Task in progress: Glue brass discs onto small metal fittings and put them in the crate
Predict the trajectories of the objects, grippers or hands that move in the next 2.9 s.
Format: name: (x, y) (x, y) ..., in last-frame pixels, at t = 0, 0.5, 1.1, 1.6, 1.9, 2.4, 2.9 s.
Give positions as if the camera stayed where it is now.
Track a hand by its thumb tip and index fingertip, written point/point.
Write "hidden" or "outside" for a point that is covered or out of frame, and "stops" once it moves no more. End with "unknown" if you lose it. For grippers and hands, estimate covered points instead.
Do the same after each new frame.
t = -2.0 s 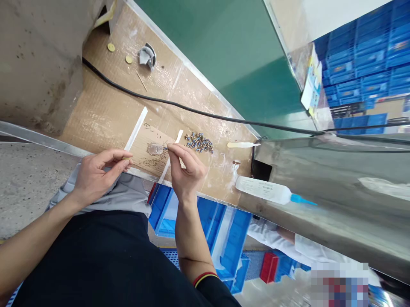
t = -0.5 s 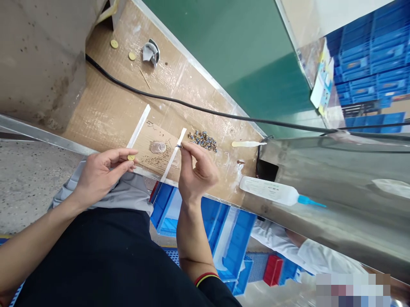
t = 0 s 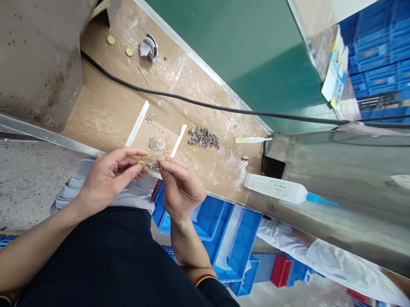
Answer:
small brass disc: (142, 164) (143, 165) (144, 167) (146, 170) (146, 171) (145, 172) hidden
small metal fitting: (156, 165) (179, 159) (163, 171) (153, 171) stops
left hand: (145, 166)/(147, 157) (144, 169)/(145, 172) (151, 173)/(153, 159) (149, 174)/(157, 163) (148, 175)/(156, 164) (145, 174)/(153, 165) (147, 174)/(153, 165)
right hand: (161, 169)/(159, 165) (176, 161)/(174, 155) (168, 172)/(168, 168) (158, 175)/(157, 170) (156, 175)/(154, 171) stops

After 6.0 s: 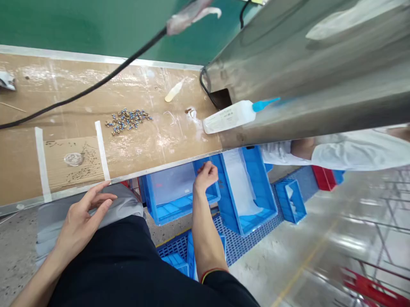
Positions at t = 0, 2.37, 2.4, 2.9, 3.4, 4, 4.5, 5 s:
small brass disc: hidden hidden hidden hidden outside (9, 228) (1, 229) (8, 228)
small metal fitting: hidden (85, 161) (82, 161) (75, 164) (71, 165) stops
right hand: (208, 157)/(199, 161) (88, 160)/(87, 158) (84, 161)/(83, 159) (81, 163)/(78, 164) (80, 165)/(69, 167) (80, 166)/(71, 167) (78, 159)/(72, 159) (75, 159)/(71, 160)

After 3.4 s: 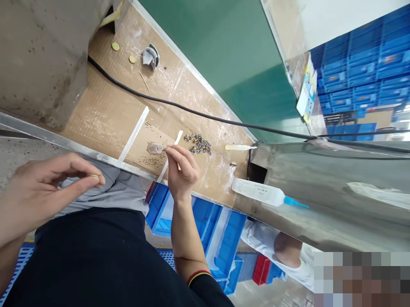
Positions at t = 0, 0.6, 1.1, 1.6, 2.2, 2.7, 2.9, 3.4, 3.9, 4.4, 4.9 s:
small brass disc: (95, 177) (96, 167) (92, 165) (93, 166) (93, 166) (115, 170) (133, 169) (146, 173) (146, 175) (148, 180) (150, 186)
small metal fitting: (164, 149) (164, 150) (165, 148) (165, 147) (164, 146) (177, 150) (171, 165) (153, 175) (152, 176) (150, 179) (150, 184)
left hand: (102, 172)/(92, 174) (99, 168)/(99, 165) (95, 167)/(99, 166) (94, 166)/(98, 159) (99, 168)/(96, 162) (120, 172)/(120, 172) (139, 170)/(141, 168) (150, 178)/(154, 167) (145, 180)/(154, 167) (146, 181)/(156, 171) (146, 182)/(155, 178)
right hand: (171, 154)/(163, 150) (170, 155)/(163, 150) (171, 148)/(167, 145) (171, 148)/(166, 145) (171, 149)/(165, 145) (183, 153)/(179, 148) (178, 166)/(176, 164) (159, 178)/(157, 175) (158, 179)/(156, 176) (154, 185)/(157, 183) (151, 194)/(154, 193)

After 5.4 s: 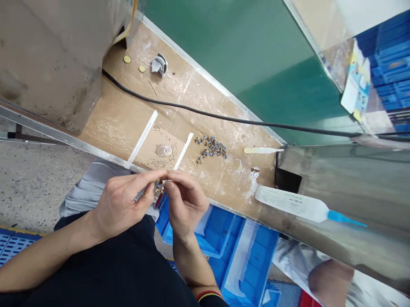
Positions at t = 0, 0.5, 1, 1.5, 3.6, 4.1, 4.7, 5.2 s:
small brass disc: (158, 192) (174, 195) hidden hidden hidden hidden hidden hidden
small metal fitting: (160, 185) (171, 194) hidden hidden hidden hidden hidden hidden
small brass disc: hidden hidden hidden hidden hidden hidden (125, 163) (132, 157)
small metal fitting: hidden hidden hidden hidden hidden hidden (182, 153) (172, 151)
left hand: (153, 181)/(166, 174) (164, 188)/(185, 181) (195, 210)/(192, 183) unknown
right hand: (166, 183)/(168, 178) (173, 188)/(173, 190) (198, 210)/(195, 206) (225, 199)/(225, 202) unknown

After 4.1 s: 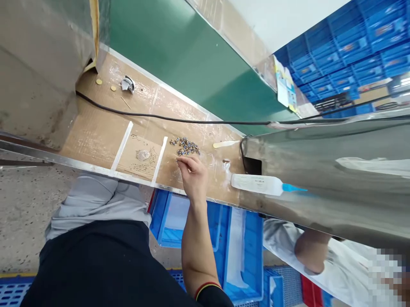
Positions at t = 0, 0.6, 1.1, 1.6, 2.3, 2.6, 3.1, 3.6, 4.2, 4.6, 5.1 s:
small brass disc: hidden (108, 172) (114, 165) (114, 165) (114, 165) (114, 165) (114, 165) (114, 165) (114, 166) (119, 169) (133, 175)
small metal fitting: hidden (157, 155) (150, 155) (149, 156) (150, 154) (150, 154) (151, 155) (149, 156) (150, 154) (157, 155) (139, 173)
right hand: (180, 161)/(175, 160) (163, 158)/(160, 156) (156, 158)/(149, 157) (156, 161)/(148, 158) (156, 154)/(152, 153) (156, 154)/(151, 154) (157, 155)/(151, 154) (156, 158)/(149, 156) (157, 157)/(150, 154) (163, 156)/(157, 154) (145, 176)/(141, 174)

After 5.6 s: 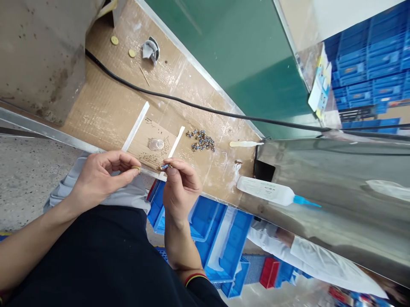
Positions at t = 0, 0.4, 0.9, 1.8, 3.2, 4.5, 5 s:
small brass disc: (137, 168) (137, 167) (142, 171) hidden (176, 189) hidden hidden
small metal fitting: (165, 167) (167, 164) (147, 171) (145, 173) (177, 188) hidden hidden
left hand: (141, 169)/(139, 169) (146, 170)/(148, 163) (148, 175)/(152, 163) (144, 175)/(149, 166) (180, 190)/(176, 165) (179, 199)/(173, 177) (164, 192)/(161, 174)
right hand: (169, 168)/(169, 166) (168, 165)/(169, 161) (153, 175)/(152, 172) (151, 180)/(148, 176) (182, 189)/(180, 189) unknown

